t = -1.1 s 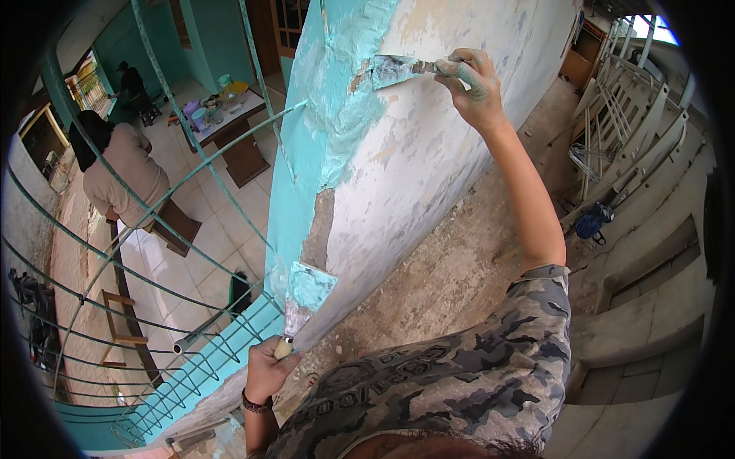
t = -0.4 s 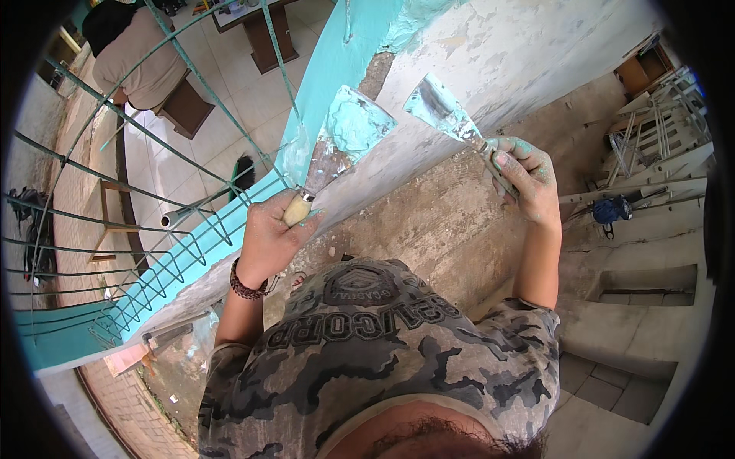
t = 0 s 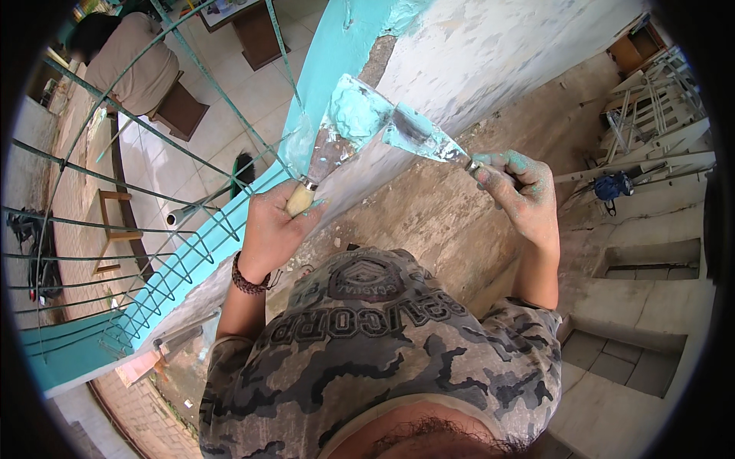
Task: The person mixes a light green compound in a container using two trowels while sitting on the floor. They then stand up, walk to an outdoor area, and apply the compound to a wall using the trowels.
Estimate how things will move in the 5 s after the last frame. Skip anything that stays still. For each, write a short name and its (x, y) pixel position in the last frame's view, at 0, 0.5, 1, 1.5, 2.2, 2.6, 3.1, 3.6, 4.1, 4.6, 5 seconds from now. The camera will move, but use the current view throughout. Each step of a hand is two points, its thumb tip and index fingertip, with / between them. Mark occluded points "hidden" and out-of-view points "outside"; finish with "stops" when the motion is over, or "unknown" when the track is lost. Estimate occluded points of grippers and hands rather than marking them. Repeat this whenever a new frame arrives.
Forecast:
wide putty knife with cream handle: (330, 151) (309, 172) (300, 181) (302, 178) (283, 191) (275, 183) (304, 174) (304, 169) (311, 159) (325, 161) (318, 163)
narrow paint-stained putty knife: (448, 151) (385, 151) (348, 143) (369, 153) (433, 164) (464, 147) (523, 24) (491, 2) outside outside outside
left hand: (320, 206)/(307, 201) (303, 223)/(286, 211) (294, 231)/(278, 217) (282, 225)/(273, 212) (282, 231)/(270, 236) (276, 227)/(266, 233) (308, 222)/(299, 227) (301, 216)/(298, 216) (306, 204)/(300, 208) (316, 208)/(312, 212) (309, 209)/(304, 213)
right hand: (482, 174)/(477, 162) (427, 158)/(437, 157) (380, 142)/(401, 152) (395, 152)/(398, 170) (454, 186)/(435, 186) (479, 176)/(466, 165) (530, 57)/(544, 42) (496, 31)/(511, 14) (533, 30)/(533, 1) unknown

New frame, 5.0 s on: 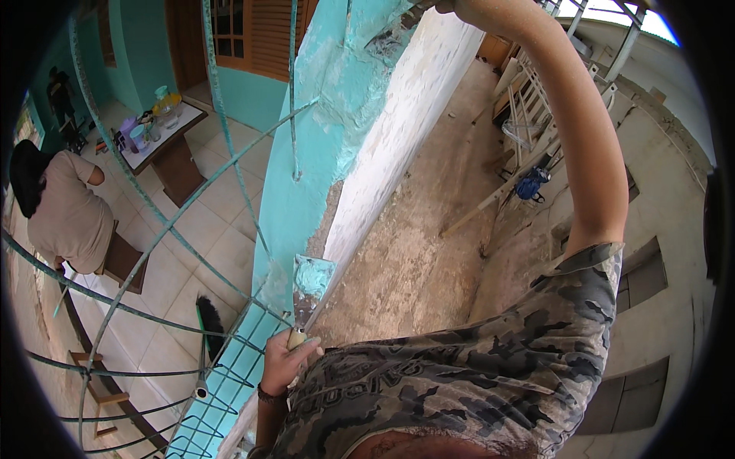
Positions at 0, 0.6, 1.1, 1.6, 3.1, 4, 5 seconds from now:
wide putty knife with cream handle: (305, 302) (302, 304) (307, 304) (310, 304) (338, 260) (332, 298) (347, 283)
narrow paint-stained putty knife: (404, 28) (413, 31) (414, 27) (418, 41) (402, 163) (382, 219) (431, 238)
left hand: (316, 341)/(313, 346) (314, 343)/(309, 345) (321, 342)/(315, 348) (328, 342)/(322, 348) (350, 313)/(338, 321) (344, 352)/(324, 355) (345, 332)/(333, 322)
right hand: (446, 5)/outside (450, 12)/(435, 8) (448, 11)/(439, 11) (451, 28)/(442, 27) (424, 182)/(403, 170) (405, 216)/(396, 204) (455, 238)/(444, 245)

